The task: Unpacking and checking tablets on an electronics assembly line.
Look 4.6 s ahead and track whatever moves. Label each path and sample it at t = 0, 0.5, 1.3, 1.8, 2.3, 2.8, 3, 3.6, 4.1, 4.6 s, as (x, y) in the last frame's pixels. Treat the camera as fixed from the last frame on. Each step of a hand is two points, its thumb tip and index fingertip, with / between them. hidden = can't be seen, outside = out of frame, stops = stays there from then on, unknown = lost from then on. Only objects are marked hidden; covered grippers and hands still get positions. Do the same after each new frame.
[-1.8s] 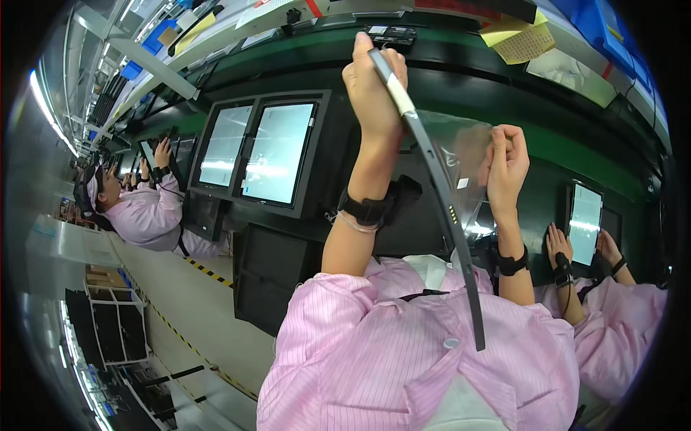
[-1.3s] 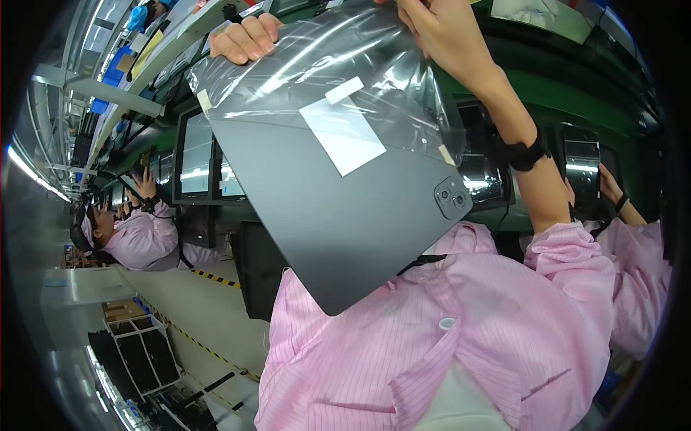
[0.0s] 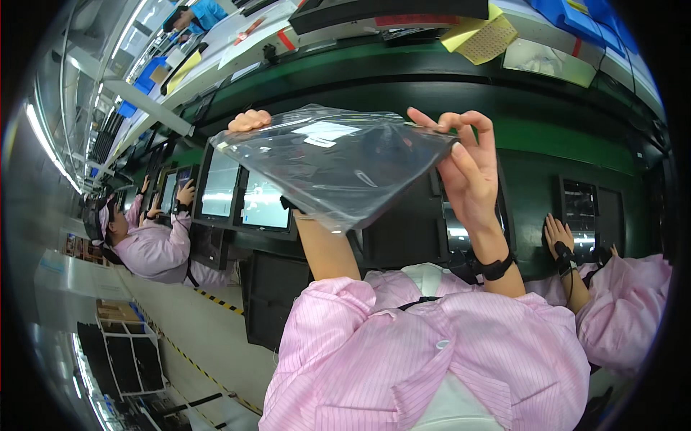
grey tablet with clear protective film: (337, 162) (347, 166) (415, 162) (415, 187) (439, 182) (505, 217) (505, 216) (497, 207) (484, 184) (437, 160)
left hand: (234, 139)/(249, 128) (258, 140)/(275, 131) (277, 157)/(338, 149) (326, 192)/(352, 171) (406, 188)/(397, 189) (396, 195)/(401, 217) (382, 201)/(388, 226) (383, 200)/(385, 224) (466, 237)/(475, 227) (349, 131)/(374, 122)
right hand: (457, 149)/(458, 112) (469, 157)/(466, 127) (505, 115)/(496, 122) (489, 137)/(469, 142) (479, 149)/(466, 148) (490, 126)/(495, 165) (479, 123)/(494, 161) (461, 123)/(484, 156) (497, 116)/(481, 134) (439, 107)/(446, 124)

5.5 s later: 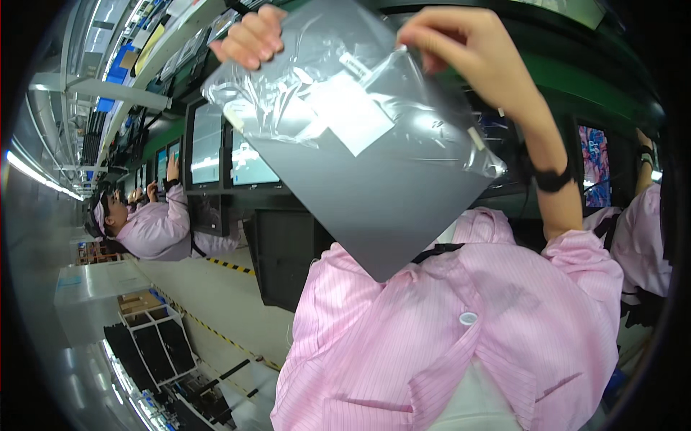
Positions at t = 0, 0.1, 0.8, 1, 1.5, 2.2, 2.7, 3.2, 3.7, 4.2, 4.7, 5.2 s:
grey tablet with clear protective film: (356, 135) (355, 138) (360, 121) (360, 115) (310, 141) (380, 137) (403, 160) (402, 165) (407, 94) (433, 113) (441, 154) (434, 179)
left hand: (219, 61)/(249, 64) (234, 54)/(246, 51) (238, 33)/(268, 48) (237, 44)/(267, 54) (128, 167)/(168, 151) (322, 157)/(336, 140) (370, 184)/(377, 185) (368, 185)/(373, 185) (369, 138)/(381, 127) (390, 157)/(402, 147) (407, 187)/(416, 186) (396, 207)/(405, 187)
right hand: (414, 46)/(409, 50) (398, 11)/(393, 23) (380, 1)/(381, 9) (377, 3)/(382, 8) (441, 9)/(411, 46) (369, 73)/(372, 68) (382, 66)/(413, 76) (388, 61)/(404, 74) (456, 69)/(458, 47) (496, 90)/(495, 69) (492, 138)/(494, 119) (470, 163)/(472, 152)

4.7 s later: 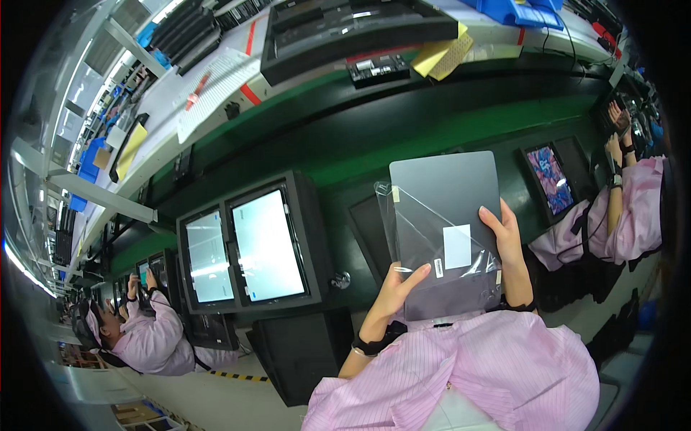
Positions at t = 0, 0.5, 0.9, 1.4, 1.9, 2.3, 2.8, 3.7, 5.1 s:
grey tablet with clear protective film: (446, 234) (436, 251) (437, 241) (427, 231) (431, 226) (431, 230) (404, 239) (397, 220) (425, 228)
grey tablet with clear protective film: (485, 214) (485, 214) (485, 214) (485, 214) (485, 214) (485, 214) (485, 214) (456, 198) hidden
left hand: (428, 268)/(431, 264) (417, 286)/(414, 267) (425, 294)/(422, 271) (417, 271)/(414, 261) (422, 263)/(419, 253) (419, 259)/(419, 251) (393, 262)/(392, 256) (381, 244)/(380, 234) (384, 262)/(384, 268)
right hand: (480, 210)/(476, 193) (462, 230)/(459, 221) (465, 226)/(465, 209) (445, 243)/(446, 237) (454, 217)/(458, 212) (469, 185)/(472, 177) (467, 182)/(466, 177) (473, 196)/(478, 200) (468, 201)/(477, 202)

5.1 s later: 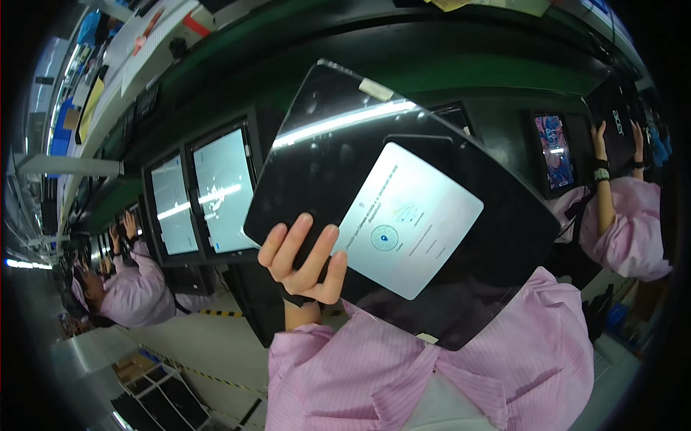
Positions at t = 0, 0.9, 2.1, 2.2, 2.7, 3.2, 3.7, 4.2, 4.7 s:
grey tablet with clear protective film: (399, 210) (378, 178) (362, 189) stops
grey tablet with clear protective film: hidden (489, 149) (405, 267) (405, 266) (470, 334) (477, 188) (434, 221) (381, 259) (415, 242)
left hand: (347, 235)/(341, 251) (379, 200)/(353, 171) (368, 194)/(343, 173) (369, 195)/(344, 174) (419, 237)/(413, 210) (419, 203)/(431, 187) (388, 237)/(425, 224) (386, 248)/(423, 229) (394, 260)/(366, 196)
right hand: (461, 152)/(470, 154) (510, 152)/(511, 156) (484, 192)/(425, 177) (483, 190)/(427, 177) (438, 164)/(428, 152) (482, 135)/(477, 126) (483, 123)/(477, 101) (464, 114)/(457, 92) (455, 118)/(449, 102)

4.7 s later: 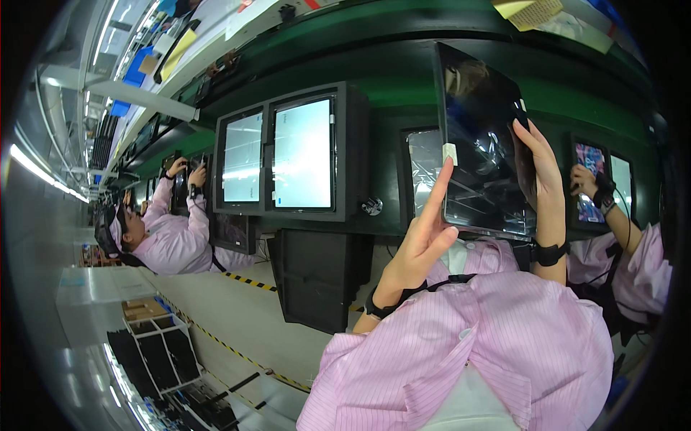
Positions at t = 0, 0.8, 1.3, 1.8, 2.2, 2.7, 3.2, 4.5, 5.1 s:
grey tablet with clear protective film: (486, 145) (485, 156) (488, 169) (494, 167) (498, 170) (508, 166) (517, 162) (512, 157) (472, 158)
left hand: (451, 224)/(438, 164) (467, 245)/(440, 182) (443, 237)/(437, 191) (435, 241)/(431, 192) (442, 264)/(445, 207) (434, 253)/(458, 227) (416, 269)/(454, 249) (427, 243)/(458, 217) (395, 93)/(411, 109)
right hand: (517, 122)/(514, 111) (515, 130)/(508, 120) (522, 143)/(519, 130) (535, 147)/(536, 126) (540, 153)/(541, 131) (548, 160)/(553, 137) (565, 164)/(573, 141) (553, 155)/(558, 133) (516, 156)/(521, 134)

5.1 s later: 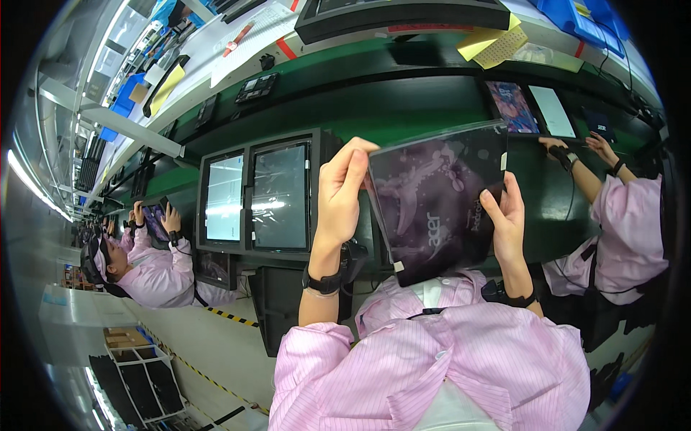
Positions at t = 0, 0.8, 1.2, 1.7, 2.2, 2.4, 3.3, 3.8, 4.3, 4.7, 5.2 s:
grey tablet with clear protective film: (437, 203) (503, 247) (493, 228) (490, 216) (403, 194) (359, 186) (373, 265) (294, 340) (294, 373) (287, 365) (278, 329)
left hand: (361, 147)/(377, 161) (388, 213)/(398, 236) (380, 166)/(391, 193) (477, 276)/(466, 263) (270, 192)/(327, 163) (210, 181)/(268, 166) (243, 150)/(282, 180) (157, 307)/(194, 319) (187, 381)/(218, 381) (182, 366)/(214, 370) (165, 323)/(203, 332)
right hand: (483, 195)/(488, 172) (482, 140)/(491, 200) (477, 121)/(477, 162) (502, 121)/(483, 151) (406, 197)/(413, 176) (462, 224)/(462, 195) (398, 162)/(395, 164) (371, 247)/(375, 247) (344, 244)/(351, 233) (342, 244)/(352, 234) (333, 263)/(328, 252)

